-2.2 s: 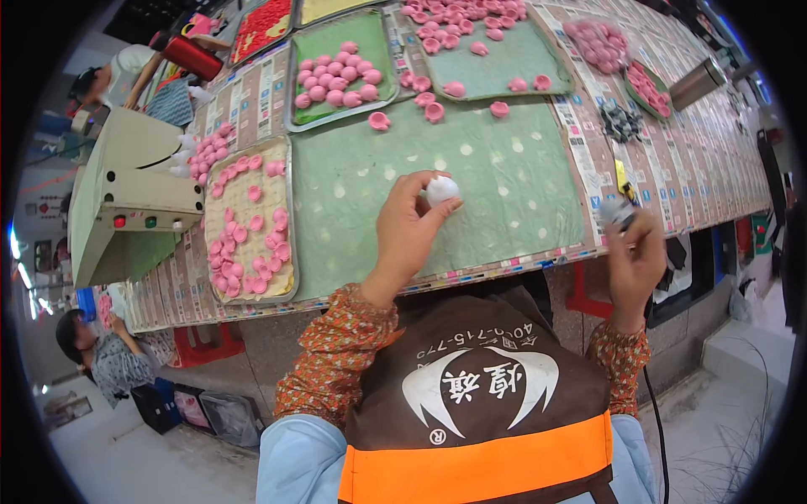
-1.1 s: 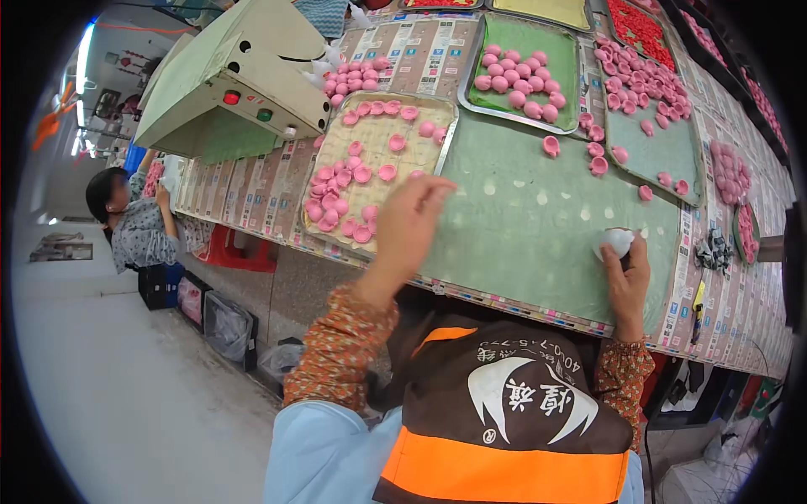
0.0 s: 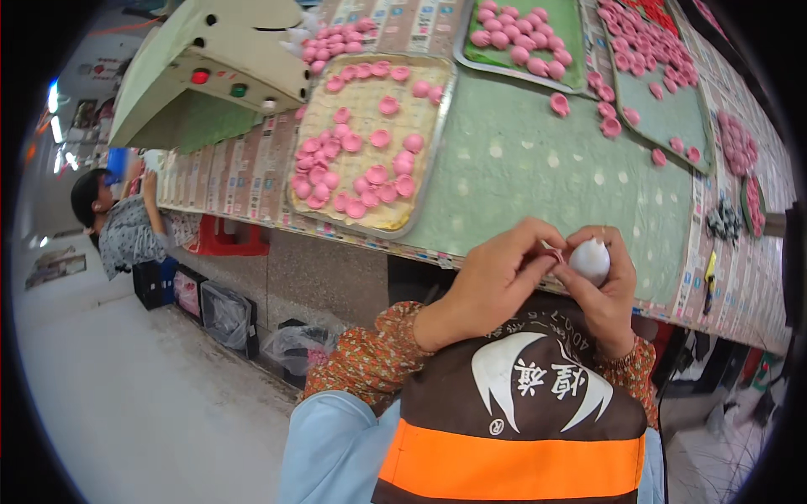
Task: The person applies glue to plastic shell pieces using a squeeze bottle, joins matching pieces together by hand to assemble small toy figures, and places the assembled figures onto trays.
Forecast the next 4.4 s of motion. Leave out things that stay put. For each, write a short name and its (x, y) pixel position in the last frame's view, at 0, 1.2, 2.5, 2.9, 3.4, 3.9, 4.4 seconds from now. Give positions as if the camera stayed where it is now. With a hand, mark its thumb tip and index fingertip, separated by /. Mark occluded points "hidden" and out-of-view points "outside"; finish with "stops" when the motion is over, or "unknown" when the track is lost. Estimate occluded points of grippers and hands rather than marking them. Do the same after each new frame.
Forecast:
translucent glue squeeze bottle: (589, 261) (596, 324) (585, 330) (604, 319) (601, 321) (599, 322) (582, 322)
pink plastic shell half: (554, 253) (536, 270) (539, 283) (529, 284) (523, 270) (524, 267) (528, 276)
left hand: (549, 263)/(558, 249) (529, 282)/(541, 250) (533, 291)/(546, 267) (524, 285)/(537, 271) (519, 284)/(525, 249) (517, 280)/(528, 245) (520, 281)/(532, 256)
right hand: (560, 268)/(576, 241) (585, 333)/(602, 290) (569, 336)/(588, 315) (587, 332)/(605, 298) (586, 333)/(602, 300) (584, 329)/(601, 304) (568, 330)/(582, 302)

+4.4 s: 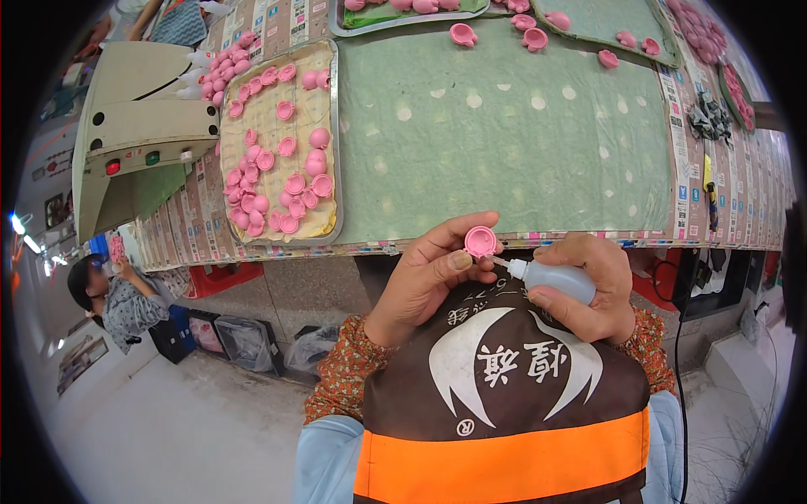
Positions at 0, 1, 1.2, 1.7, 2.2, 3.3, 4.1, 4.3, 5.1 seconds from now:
translucent glue squeeze bottle: (557, 281) (562, 282) (562, 281) (620, 189) (659, 125) stops
pink plastic shell half: (480, 242) (479, 240) (479, 239) (478, 235) (479, 226) (477, 215) (488, 232) (484, 227) (494, 245)
pink plastic shell half: (535, 39) (535, 39) (535, 39) (535, 39) (535, 39) hidden (535, 181) (531, 182) (508, 245)
left hand: (467, 252)/(484, 215) (470, 255)/(483, 216) (469, 254)/(482, 216) (469, 248)/(484, 211) (467, 242)/(485, 201) (467, 230)/(476, 190) (482, 252)/(483, 208) (479, 248)/(479, 205) (495, 269)/(488, 220)
right hand: (539, 296)/(547, 261) (543, 299)/(552, 264) (542, 297)/(552, 263) (615, 196)/(624, 152) (655, 123)/(669, 109) (570, 128)/(569, 122) (559, 179)/(553, 153) (556, 190)/(548, 160) (517, 264)/(517, 230)

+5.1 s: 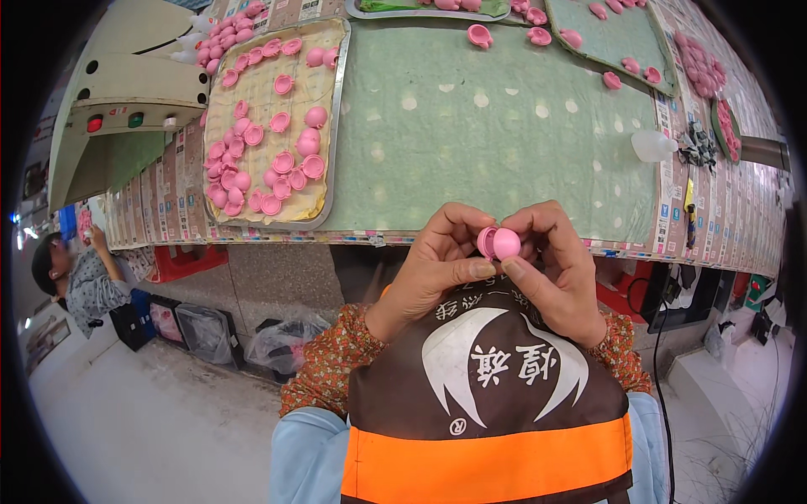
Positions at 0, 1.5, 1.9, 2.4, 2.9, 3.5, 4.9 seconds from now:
pink plastic shell half: (488, 243) (491, 249) (490, 250) (488, 256) stops
pink plastic shell half: (506, 243) (499, 249) (497, 250) (495, 255) stops
left hand: (488, 267)/(483, 218) (491, 264)/(491, 232) (490, 268)/(487, 230) (492, 273)/(484, 238) (491, 271)/(487, 242) (485, 265)/(483, 238) (493, 276)/(483, 237)
right hand: (511, 264)/(513, 230) (502, 265)/(508, 233) (496, 267)/(506, 227) (501, 265)/(497, 225) (502, 277)/(498, 233) (494, 276)/(498, 234) (502, 264)/(497, 211)

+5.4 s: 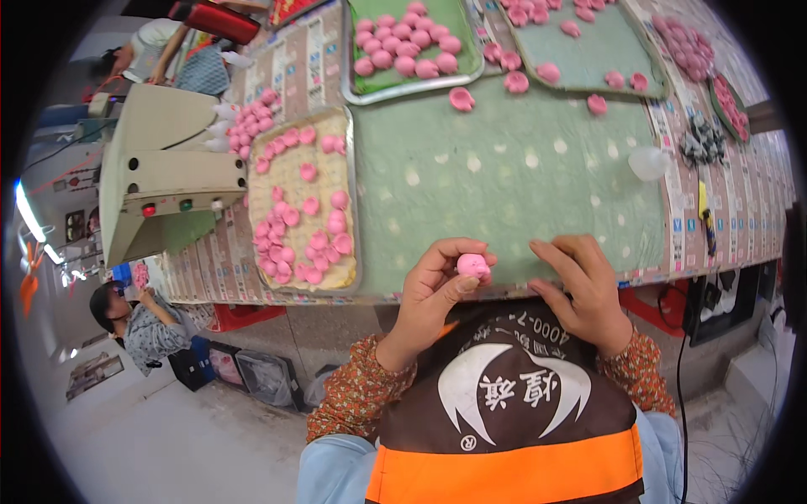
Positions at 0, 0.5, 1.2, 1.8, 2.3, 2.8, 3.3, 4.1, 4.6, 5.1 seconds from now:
translucent glue squeeze bottle: (648, 163) (648, 163) (648, 163) (648, 163) (648, 163) (648, 163) (665, 168) (602, 253) (531, 292) (539, 279)
pink plastic shell half: (470, 267) (384, 70) hidden hidden (380, 79) stops
pink plastic shell half: (475, 266) (388, 69) hidden hidden (382, 77) stops
pink plastic shell half: (308, 173) (308, 173) (308, 173) (308, 173) (308, 173) (308, 173) (308, 173) (404, 246) (496, 318) (502, 295)
handful of pink shell halves: hidden outside outside (564, 34) (594, 87) (550, 134) (536, 137) stops
left hand: (472, 276)/(478, 248) (393, 74)/(385, 57) outside (586, 37)/(573, 11) (584, 107)/(584, 87) (529, 166)/(549, 149) (306, 214)/(306, 201) (343, 182)/(338, 177) (510, 293)/(512, 272) (505, 310)/(519, 272)
right hand: (540, 287)/(538, 245) (595, 255)/(595, 238) (593, 265)/(595, 249) (596, 270)/(597, 251) (603, 262)/(606, 245) (651, 191)/(683, 161) (655, 165)/(665, 154) (602, 249)/(602, 214) (514, 302)/(527, 258) (516, 287)/(532, 255)

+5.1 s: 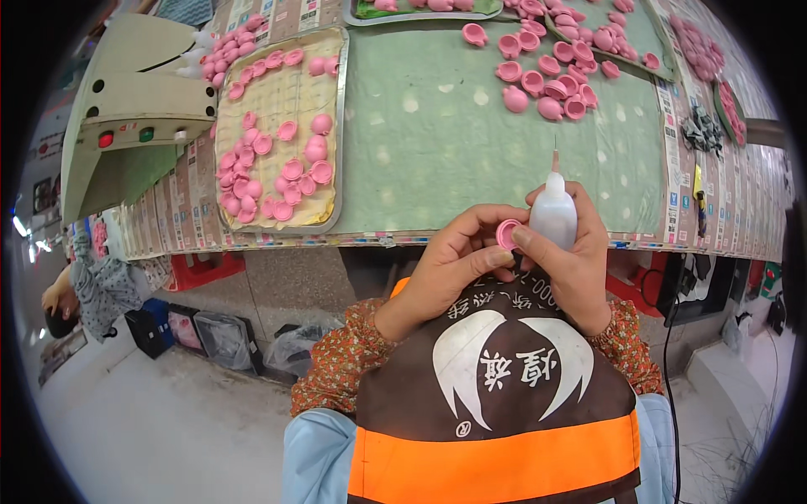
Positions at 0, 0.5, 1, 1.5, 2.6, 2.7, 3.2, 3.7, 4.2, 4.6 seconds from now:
translucent glue squeeze bottle: (552, 219) (572, 262) (569, 297) (563, 296) (583, 272) (582, 272) (573, 278) (554, 280) (560, 281) (560, 281)
pink plastic shell half: (509, 234) (476, 231) (487, 237) (492, 242) (474, 236) (470, 234) (472, 232) (483, 240) stops
left hand: (508, 254)/(521, 215) (462, 240)/(484, 210) (467, 244)/(494, 214) (473, 247)/(497, 219) (457, 243)/(470, 212) (453, 242)/(467, 211) (450, 234)/(475, 211) (459, 235)/(489, 222) (461, 237)/(489, 223) (461, 237)/(483, 220)
right hand: (522, 228)/(538, 196) (557, 279)/(565, 226) (546, 316)/(562, 274) (543, 307)/(558, 280) (560, 288)/(582, 244) (560, 293)/(577, 242) (552, 296)/(572, 254) (532, 299)/(545, 262) (540, 298)/(551, 263) (542, 296)/(553, 264)

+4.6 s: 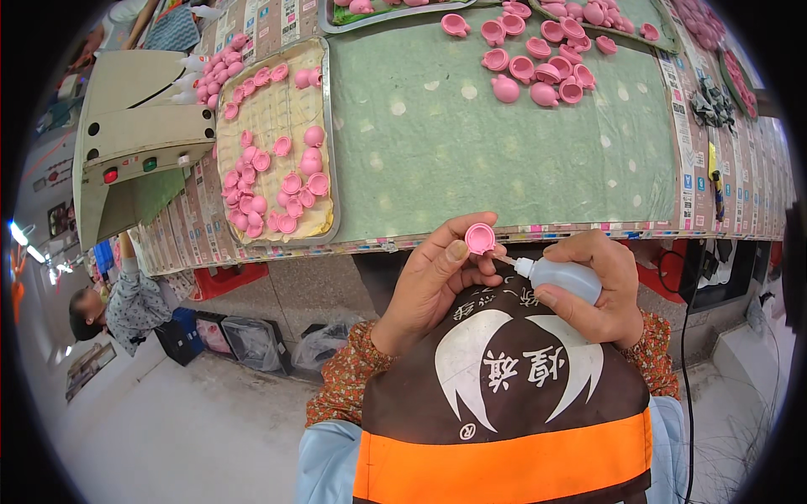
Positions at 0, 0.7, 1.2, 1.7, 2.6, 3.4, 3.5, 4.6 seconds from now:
translucent glue squeeze bottle: (564, 280) (628, 192) (652, 125) stops
pink plastic shell half: (479, 238) (480, 238) (482, 237) (488, 230) (494, 238) (494, 245) (493, 245) (491, 253)
pink plastic shell half: (543, 93) (543, 93) (543, 93) (544, 94) (506, 235) (505, 244) (505, 245) (499, 252)
left hand: (458, 238)/(485, 216) (461, 242)/(483, 216) (471, 247)/(485, 213) (469, 238)/(493, 207) (491, 251)/(496, 210) (495, 265)/(493, 224) (494, 264)/(492, 224) (502, 273)/(500, 233)
right hand: (545, 296)/(556, 261) (622, 197)/(633, 151) (655, 129)/(671, 107) (557, 110)/(556, 86) (520, 252)/(522, 218) (512, 267)/(520, 231) (512, 268)/(519, 232) (508, 265)/(514, 243)

